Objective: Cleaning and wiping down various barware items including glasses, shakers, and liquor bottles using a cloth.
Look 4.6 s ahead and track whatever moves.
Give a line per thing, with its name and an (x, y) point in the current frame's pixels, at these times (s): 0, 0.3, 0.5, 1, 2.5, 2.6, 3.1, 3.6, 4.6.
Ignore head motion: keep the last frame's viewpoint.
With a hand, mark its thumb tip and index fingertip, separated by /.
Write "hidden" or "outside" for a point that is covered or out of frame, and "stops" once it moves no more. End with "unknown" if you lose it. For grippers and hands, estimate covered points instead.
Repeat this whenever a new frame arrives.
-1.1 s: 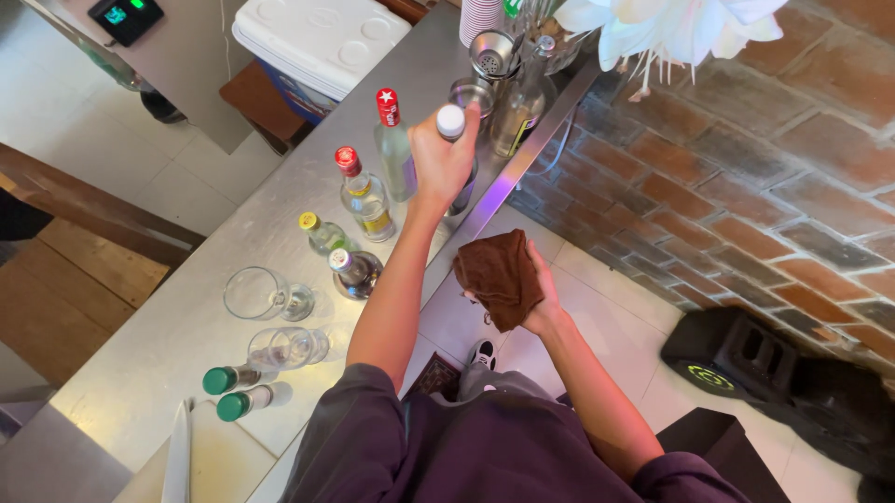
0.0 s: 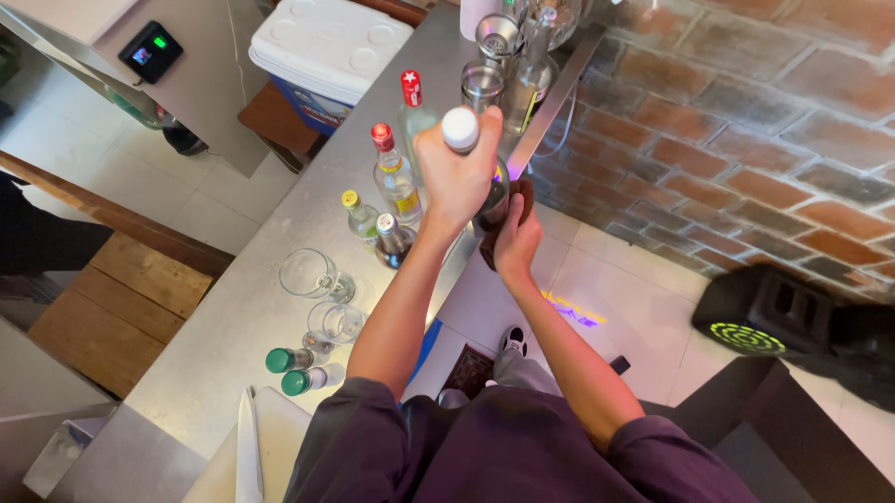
blue curacao bottle with white cap: (484, 182) (475, 175) (466, 175) (472, 189) (461, 170) (462, 171) (475, 175) (499, 213) (528, 235)
brown cloth: (506, 224) (503, 202) (513, 177) (508, 200) (514, 231) (507, 241) (528, 225) (534, 196) (556, 140)
left hand: (494, 108)/(484, 147) (477, 100)/(473, 137) (468, 99)/(472, 136) (476, 111)/(470, 153) (515, 181)/(436, 145) (515, 185)/(436, 145) (519, 209)/(454, 151) (520, 260)/(513, 196) (550, 279)/(528, 210)
right hand: (519, 194)/(522, 182) (491, 228)/(517, 182) (479, 208)/(491, 172) (512, 166)/(487, 169) (524, 203)/(496, 190) (522, 207)/(496, 202) (547, 222)/(522, 191) (525, 174)/(508, 141) (554, 139)/(577, 99)

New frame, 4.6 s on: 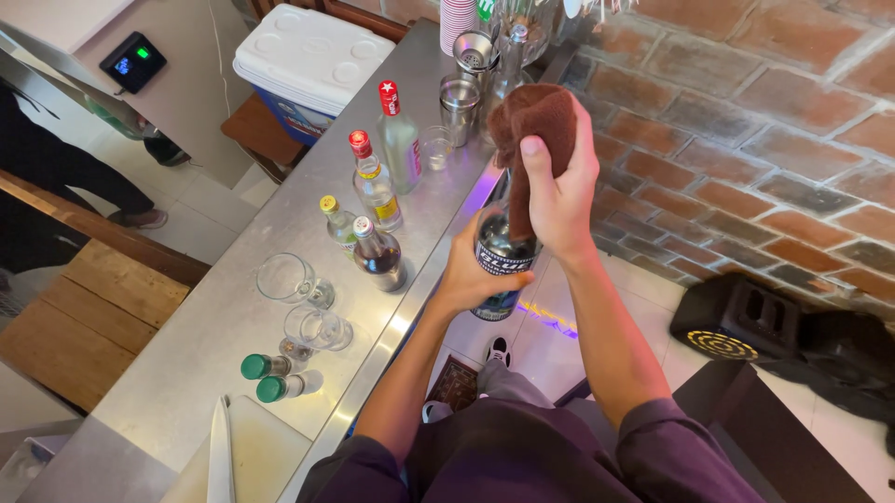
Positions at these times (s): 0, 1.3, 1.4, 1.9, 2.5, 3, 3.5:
blue curacao bottle with white cap: (508, 235) (494, 203) (491, 203) (474, 216) (478, 227) (473, 248) (445, 176)
brown cloth: (531, 140) (507, 276) (502, 275) (505, 263) (501, 242) (507, 258) (487, 247)
left hand: (529, 277)/(508, 211) (509, 245)/(469, 154) (510, 199)/(446, 121) (483, 154)/(464, 190) (500, 176)/(478, 206) (477, 185)/(449, 212) (456, 126)/(439, 159)
right hand: (530, 138)/(551, 103) (520, 213)/(488, 203) (526, 214)/(487, 213) (526, 204)/(478, 203) (525, 231)/(496, 200) (487, 212)/(454, 235) (516, 213)/(474, 217)

